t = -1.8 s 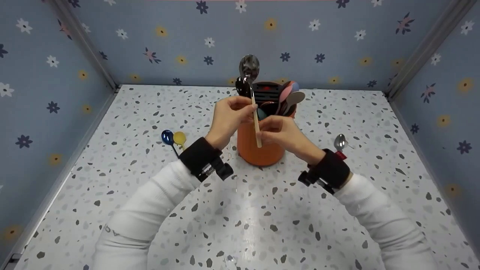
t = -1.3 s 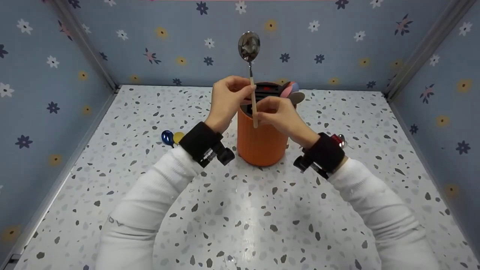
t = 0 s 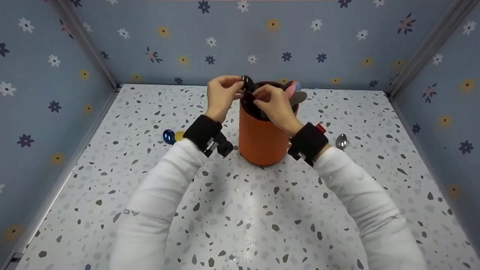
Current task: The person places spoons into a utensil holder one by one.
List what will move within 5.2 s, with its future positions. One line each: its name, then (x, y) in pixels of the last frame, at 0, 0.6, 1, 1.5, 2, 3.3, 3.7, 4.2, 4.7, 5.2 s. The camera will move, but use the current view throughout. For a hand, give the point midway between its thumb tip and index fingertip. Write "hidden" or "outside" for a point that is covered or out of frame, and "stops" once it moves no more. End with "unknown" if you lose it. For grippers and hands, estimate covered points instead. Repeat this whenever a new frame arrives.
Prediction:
metallic blue spoon: (169, 138) (169, 138) (169, 138) (169, 138) (169, 138) (186, 151) (186, 152) (195, 150) (216, 147) (236, 145)
left hand: (237, 77) (210, 99) (199, 116) (185, 129) (176, 137) (175, 153) (175, 153) (184, 152) (204, 150) (221, 150)
right hand: (249, 94) (245, 112) (243, 134) (249, 149) (256, 159) (266, 167) (266, 168) (265, 169) (262, 171) (249, 173)

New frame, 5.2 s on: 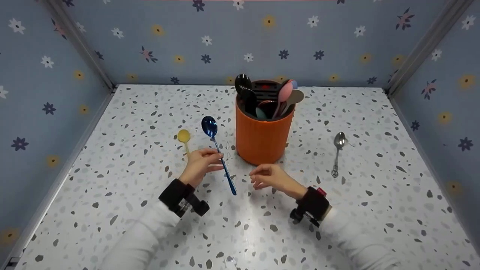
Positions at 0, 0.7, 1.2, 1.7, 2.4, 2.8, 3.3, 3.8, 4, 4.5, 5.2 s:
metallic blue spoon: (220, 154) (237, 144) (248, 131) (253, 115) (251, 83) (248, 72) (241, 67) (235, 62) (234, 63) (236, 70) (245, 100)
left hand: (217, 150) (234, 139) (245, 128) (248, 112) (248, 85) (245, 74) (239, 68) (234, 65) (234, 66) (235, 73) (214, 89)
right hand: (246, 173) (239, 168) (244, 158) (247, 143) (245, 119) (241, 107) (237, 99) (235, 96) (236, 96) (239, 94) (247, 108)

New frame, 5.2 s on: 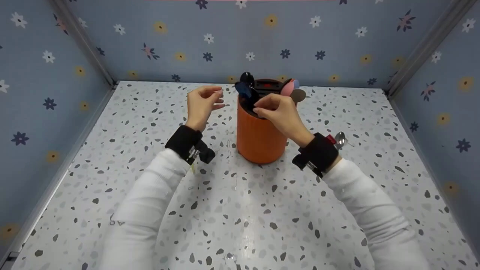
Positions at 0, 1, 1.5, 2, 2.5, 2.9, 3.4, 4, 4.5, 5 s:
yellow spoon: (193, 169) (193, 169) (193, 169) (196, 147) (197, 148) (204, 149) (218, 151) (234, 158) (244, 162) (249, 162)
left hand: (216, 87) (186, 126) (181, 136) (184, 144) (186, 146) (195, 147) (209, 149) (226, 155) (236, 158) (242, 160)
right hand: (250, 105) (247, 142) (252, 153) (256, 159) (257, 164) (259, 166) (257, 169) (250, 175) (246, 179) (247, 179)

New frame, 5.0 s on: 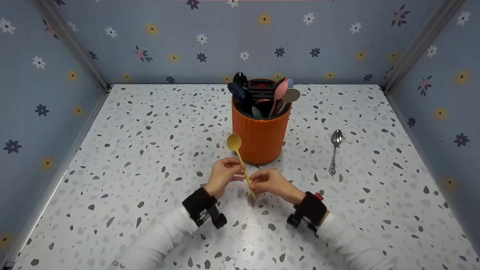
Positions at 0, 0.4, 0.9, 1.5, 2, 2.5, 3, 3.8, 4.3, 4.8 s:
yellow spoon: (243, 165) (245, 164) (247, 151) (248, 115) (245, 80) (241, 72) (243, 94) (248, 109) stops
left hand: (238, 161) (240, 160) (243, 148) (244, 112) (242, 78) (238, 68) (231, 78) (217, 114) (223, 131) (236, 147)
right hand: (244, 181) (246, 179) (248, 168) (248, 137) (244, 104) (240, 92) (245, 96) (254, 128) (257, 143) (270, 150)

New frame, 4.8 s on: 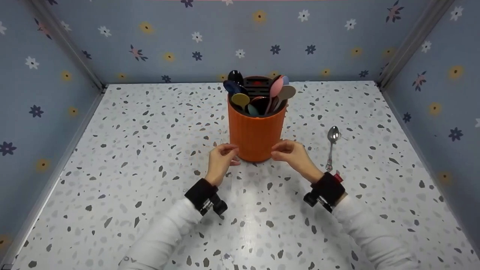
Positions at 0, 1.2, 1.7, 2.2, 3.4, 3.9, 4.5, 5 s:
ornate silver spoon: (331, 148) (331, 148) (331, 148) (328, 147) (307, 165) (294, 169) stops
left hand: (233, 145) (260, 161) (264, 166) (266, 171) (272, 179) (277, 183) (282, 187) (283, 186)
right hand: (267, 148) (320, 133) (327, 137) (326, 144) (304, 164) (290, 169) (285, 170) (285, 168)

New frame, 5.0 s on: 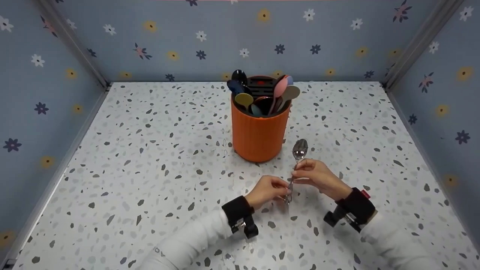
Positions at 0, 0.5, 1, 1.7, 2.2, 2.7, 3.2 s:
ornate silver spoon: (294, 172) (296, 162) (293, 149) (289, 125) (291, 102) (292, 82) (288, 83)
left hand: (286, 187) (286, 179) (283, 167) (277, 143) (276, 122) (274, 102) (270, 98)
right hand: (288, 169) (290, 159) (289, 147) (284, 122) (287, 101) (285, 83) (280, 82)

